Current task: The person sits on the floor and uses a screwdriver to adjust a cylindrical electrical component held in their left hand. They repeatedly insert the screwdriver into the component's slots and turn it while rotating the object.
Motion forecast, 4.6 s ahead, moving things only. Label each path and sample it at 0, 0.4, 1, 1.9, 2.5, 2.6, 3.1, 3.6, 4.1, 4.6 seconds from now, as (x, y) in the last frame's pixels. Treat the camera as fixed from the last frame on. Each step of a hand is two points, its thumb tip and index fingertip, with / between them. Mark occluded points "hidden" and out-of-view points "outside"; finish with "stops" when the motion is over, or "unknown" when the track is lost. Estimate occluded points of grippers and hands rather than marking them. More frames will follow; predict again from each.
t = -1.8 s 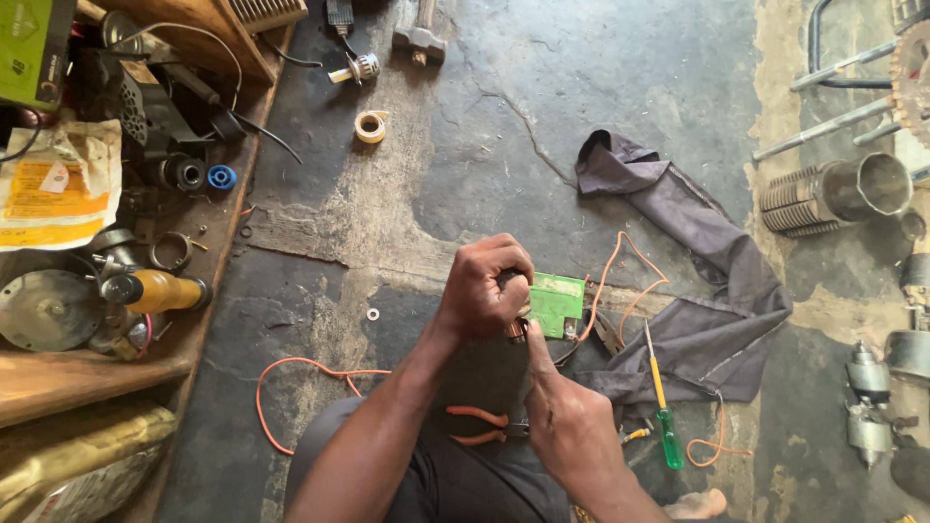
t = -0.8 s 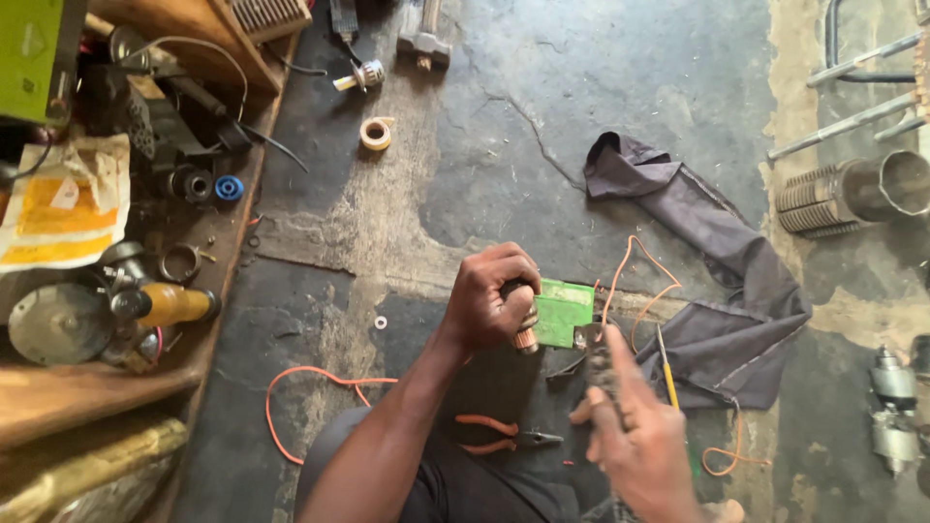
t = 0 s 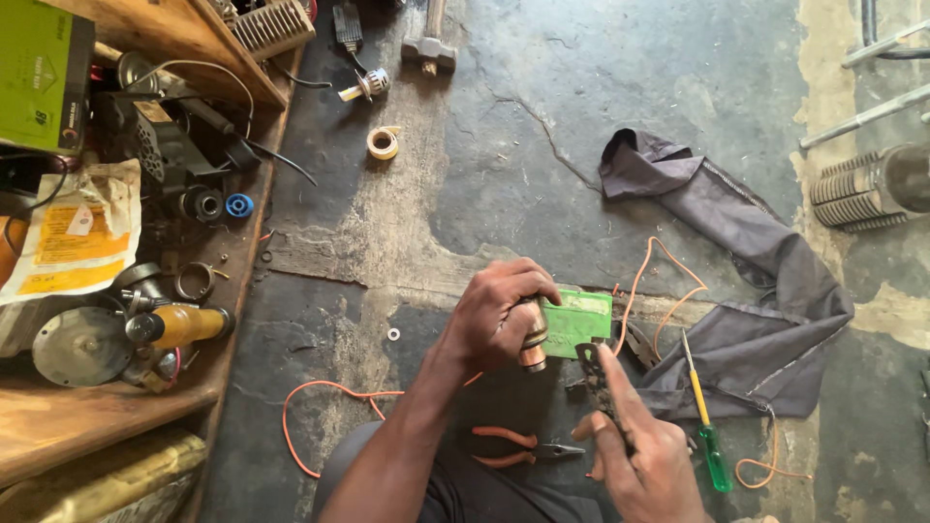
flat dark metal blade: (604, 398) (572, 401) (549, 382) (549, 388) (549, 392) (545, 388) (558, 395) (553, 396) (549, 397) (572, 404)
right hand: (598, 422)/(603, 344) (570, 426)/(572, 358) (557, 421)/(558, 354) (555, 420)/(556, 358) (552, 422)/(555, 356) (548, 419)/(554, 354) (549, 414)/(563, 364) (547, 411)/(552, 363) (551, 424)/(546, 373) (569, 420)/(577, 364)

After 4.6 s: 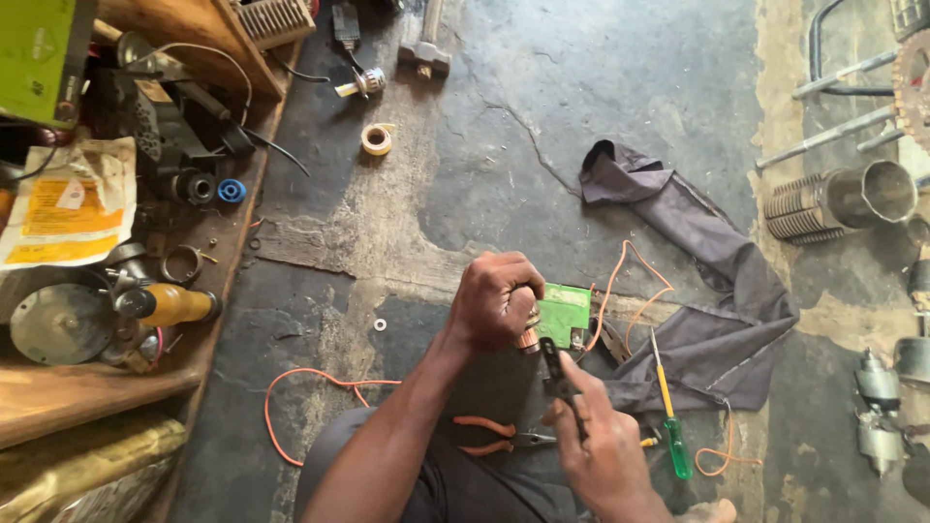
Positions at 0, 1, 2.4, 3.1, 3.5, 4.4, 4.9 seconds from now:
flat dark metal blade: (564, 389) (554, 389) (555, 384) (555, 390) (552, 386) (606, 390) (565, 392)
right hand: (560, 405)/(569, 352) (549, 402)/(554, 353) (548, 400)/(551, 352) (546, 402)/(554, 350) (543, 400)/(550, 354) (597, 410)/(606, 345) (564, 417)/(569, 360)

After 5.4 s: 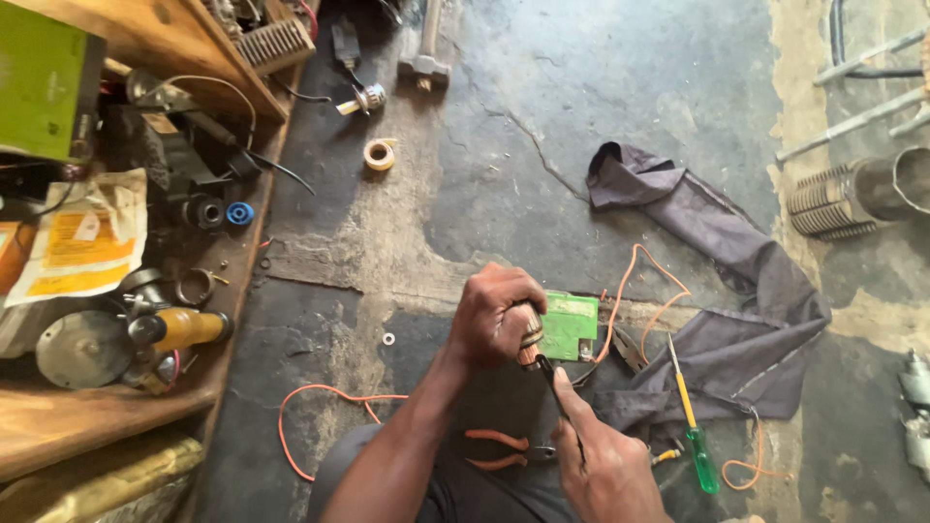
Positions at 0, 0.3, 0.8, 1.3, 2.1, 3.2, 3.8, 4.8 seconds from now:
flat dark metal blade: (561, 405) (556, 401) (553, 401) (552, 400) (553, 399) (561, 405) (552, 401) (616, 411)
right hand: (557, 425)/(557, 372) (554, 420)/(555, 372) (547, 421)/(554, 373) (551, 416)/(552, 364) (546, 419)/(552, 368) (556, 426)/(563, 369) (541, 412)/(548, 362) (601, 422)/(616, 360)

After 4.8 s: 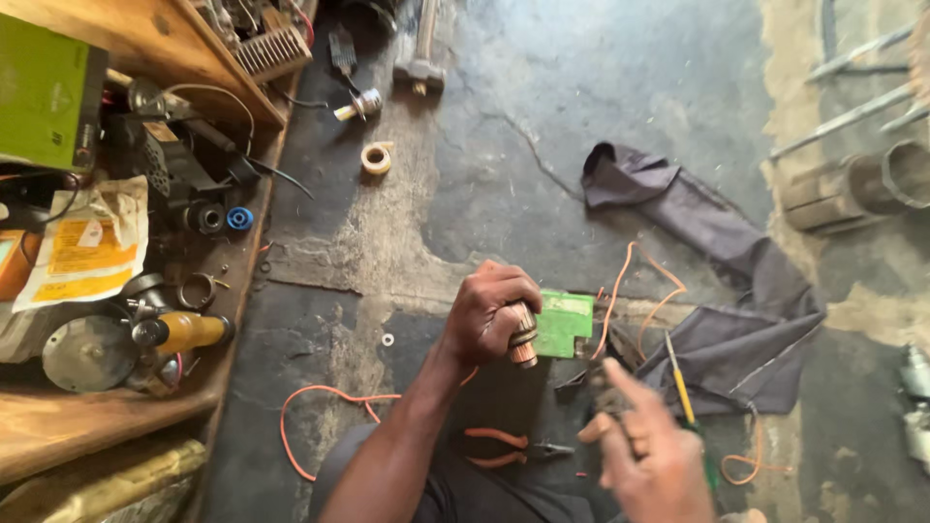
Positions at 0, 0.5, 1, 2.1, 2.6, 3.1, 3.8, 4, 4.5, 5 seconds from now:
flat dark metal blade: (613, 410) (613, 440) (578, 407) (560, 405) (561, 404) (552, 408) (528, 395) (526, 390) (536, 396) (532, 390)
right hand: (599, 421)/(613, 359) (588, 435)/(579, 383) (568, 413)/(558, 406) (555, 426)/(557, 370) (557, 426)/(559, 366) (556, 430)/(552, 373) (509, 433)/(544, 371) (506, 436)/(538, 357) (542, 429)/(548, 366) (536, 430)/(547, 361)

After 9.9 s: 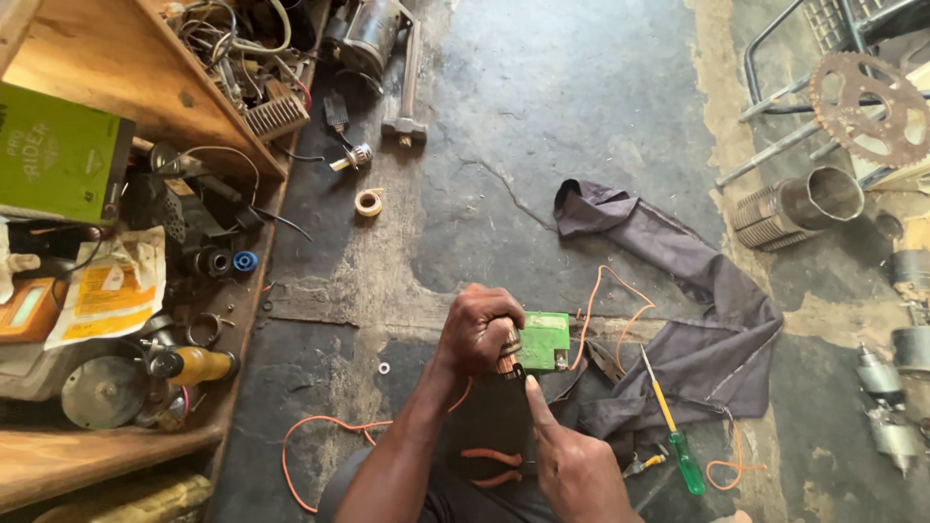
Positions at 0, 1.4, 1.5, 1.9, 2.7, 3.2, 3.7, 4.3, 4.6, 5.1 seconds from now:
flat dark metal blade: (530, 410) (526, 408) (522, 403) (524, 406) (615, 404) (616, 400) (612, 401) (601, 418) (557, 408) (542, 407)
right hand: (536, 434)/(531, 378) (533, 437)/(528, 380) (534, 442)/(528, 379) (535, 438)/(528, 377) (609, 382)/(591, 367) (614, 379)/(585, 360) (619, 374)/(575, 371) (598, 385)/(586, 385) (557, 418)/(567, 357) (548, 436)/(541, 378)

